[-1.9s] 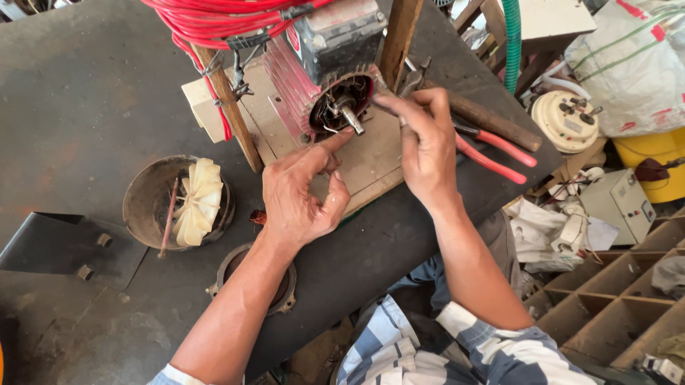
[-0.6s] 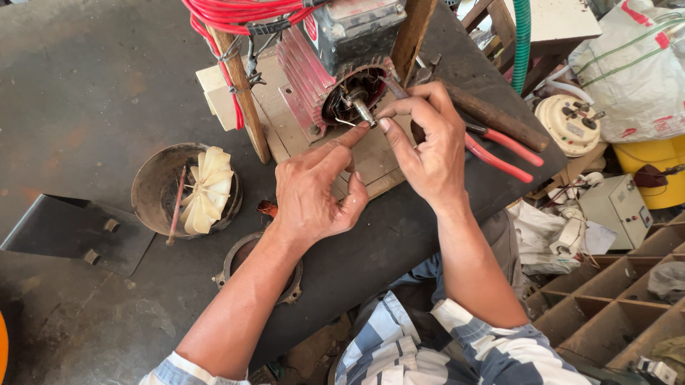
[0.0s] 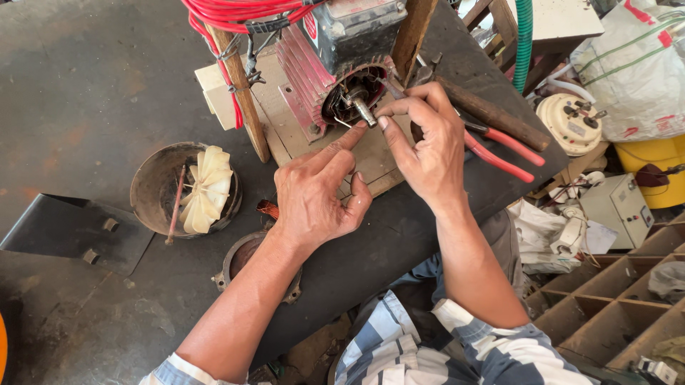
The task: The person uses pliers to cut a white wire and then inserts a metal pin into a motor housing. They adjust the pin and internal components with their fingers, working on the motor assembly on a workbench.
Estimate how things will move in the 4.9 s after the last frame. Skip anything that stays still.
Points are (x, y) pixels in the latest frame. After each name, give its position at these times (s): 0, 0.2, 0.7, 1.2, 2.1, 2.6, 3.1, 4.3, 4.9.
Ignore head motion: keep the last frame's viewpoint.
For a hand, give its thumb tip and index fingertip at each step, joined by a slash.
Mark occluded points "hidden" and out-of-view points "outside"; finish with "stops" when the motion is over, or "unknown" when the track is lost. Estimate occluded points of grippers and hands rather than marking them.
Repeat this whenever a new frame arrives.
flat dark metal blade: (394, 90) (403, 85) (409, 109) (384, 116) (398, 107) (390, 117) (388, 119) (390, 120) (405, 109)
right hand: (386, 121)/(387, 113) (409, 102)/(391, 97) (410, 111)/(407, 95) (391, 122)/(384, 107) (391, 111)/(390, 99) (391, 117)/(383, 104) (380, 116)/(379, 106) (385, 115)/(380, 104) (400, 105)/(396, 98)

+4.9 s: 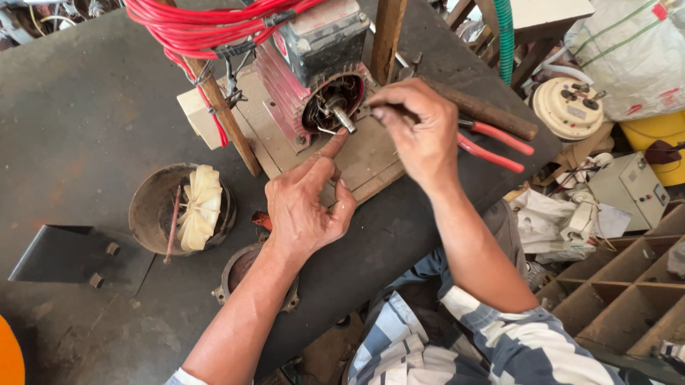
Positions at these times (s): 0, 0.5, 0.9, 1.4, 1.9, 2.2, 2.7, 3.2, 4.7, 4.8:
flat dark metal blade: (381, 111) (368, 120) (352, 123) (371, 126) (376, 125) (357, 125) (357, 128) (374, 118) (366, 144) (366, 144)
left hand: (337, 186)/(328, 185) (338, 184)/(331, 180) (338, 182)/(334, 176) (338, 186)/(331, 182) (338, 185)/(331, 184) (339, 185)/(332, 182) (340, 185)/(331, 185) (338, 185)/(329, 184) (340, 182)/(331, 180) (339, 180)/(337, 156)
right hand: (377, 108)/(370, 101) (363, 121)/(360, 109) (364, 121)/(354, 114) (366, 124)/(360, 115) (368, 126)/(364, 115) (364, 124)/(357, 114) (377, 120)/(351, 120) (390, 113)/(365, 110) (365, 128)/(365, 119) (364, 130)/(363, 122)

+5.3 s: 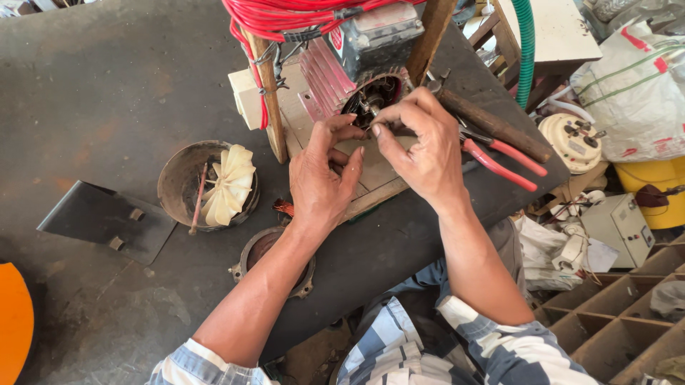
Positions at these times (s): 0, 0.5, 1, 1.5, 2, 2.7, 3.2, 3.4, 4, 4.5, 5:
thin silvery-white pin: hidden hidden hidden hidden (427, 157) (427, 157) (424, 149) (431, 111) (385, 111) (435, 119) (407, 118)
left hand: (361, 154)/(349, 119) (357, 154)/(362, 125) (357, 154)/(361, 119) (354, 153)/(358, 119) (358, 159)/(363, 125) (361, 163)/(372, 134) (361, 160)/(374, 136) (361, 161)/(374, 138) (364, 163)/(378, 137) stops
right hand: (378, 129)/(380, 119) (370, 103)/(375, 95) (372, 109)/(373, 88) (426, 103)/(428, 94) (459, 167)/(461, 153) (436, 158)/(439, 146) (444, 154)/(445, 146) (444, 120)/(440, 115) (386, 134)/(393, 127) (449, 111)/(445, 107) (410, 120)/(416, 104)

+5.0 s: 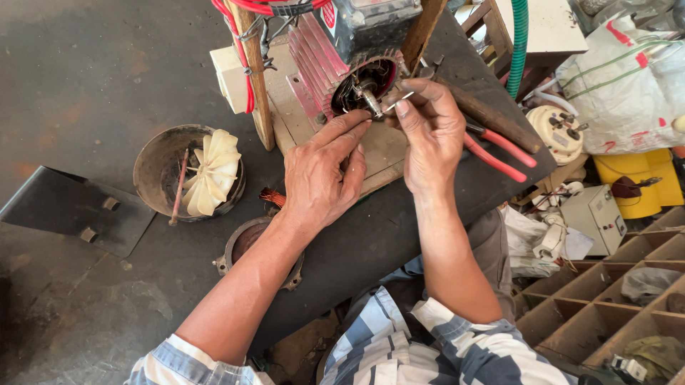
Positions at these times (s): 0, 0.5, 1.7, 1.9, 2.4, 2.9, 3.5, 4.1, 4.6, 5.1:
thin silvery-white pin: (398, 102) (400, 103) (399, 103) (399, 104) (398, 105) (381, 113) (387, 106) (372, 111) (362, 120) (359, 116)
left hand: (357, 149)/(369, 124) (357, 150)/(368, 123) (357, 149)/(369, 121) (358, 150)/(369, 123) (359, 149)/(370, 121) (358, 149)/(370, 122) (348, 148)/(361, 118) (348, 149)/(362, 120) (357, 135)/(349, 93) (348, 125)/(340, 66)
right hand: (401, 104)/(407, 86) (406, 104)/(412, 90) (404, 104)/(409, 91) (404, 104)/(409, 91) (403, 104)/(409, 93) (376, 118)/(385, 101) (381, 111)/(391, 89) (374, 117)/(380, 97) (371, 120)/(370, 106) (375, 114)/(368, 102)

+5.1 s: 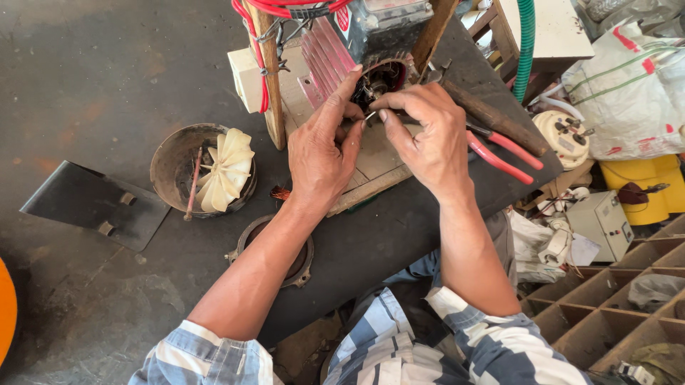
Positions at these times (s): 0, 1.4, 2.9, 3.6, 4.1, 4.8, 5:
left hand: (359, 124)/(353, 67) (360, 124)/(341, 59) (363, 122)/(340, 47) (359, 106)/(338, 34) (374, 105)/(348, 41) (361, 116)/(330, 43) (359, 118)/(324, 45)
right hand: (385, 114)/(380, 102) (380, 112)/(381, 104) (381, 105)/(387, 101) (394, 100)/(391, 95) (402, 99)/(404, 90) (382, 102)/(386, 92) (383, 107)/(384, 96)

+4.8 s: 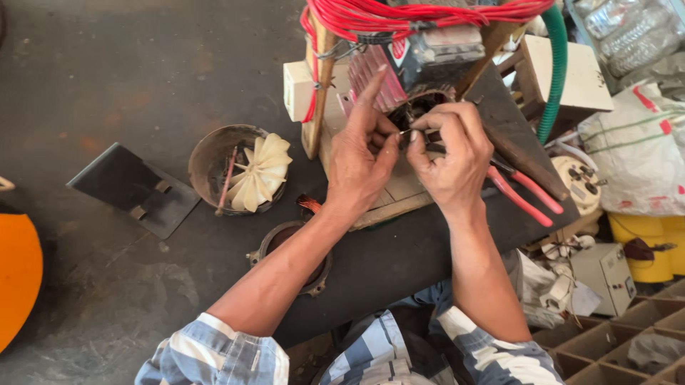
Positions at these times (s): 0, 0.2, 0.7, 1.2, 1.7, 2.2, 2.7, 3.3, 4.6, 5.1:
thin silvery-white pin: (406, 132) (403, 132) (404, 125) (406, 121) (403, 122) (403, 120) stops
left hand: (394, 140)/(378, 69) (391, 141)/(372, 70) (389, 135)/(363, 60) (391, 131)/(356, 56) (392, 127)/(352, 56) stops
right hand: (417, 130)/(423, 121) (416, 134)/(420, 125) (421, 131)/(422, 112) (418, 125)/(423, 114) (414, 122)/(418, 109) (413, 118)/(420, 111) (413, 121)/(424, 117) (413, 122)/(426, 115) (411, 112)/(419, 111) (422, 108)/(423, 103)

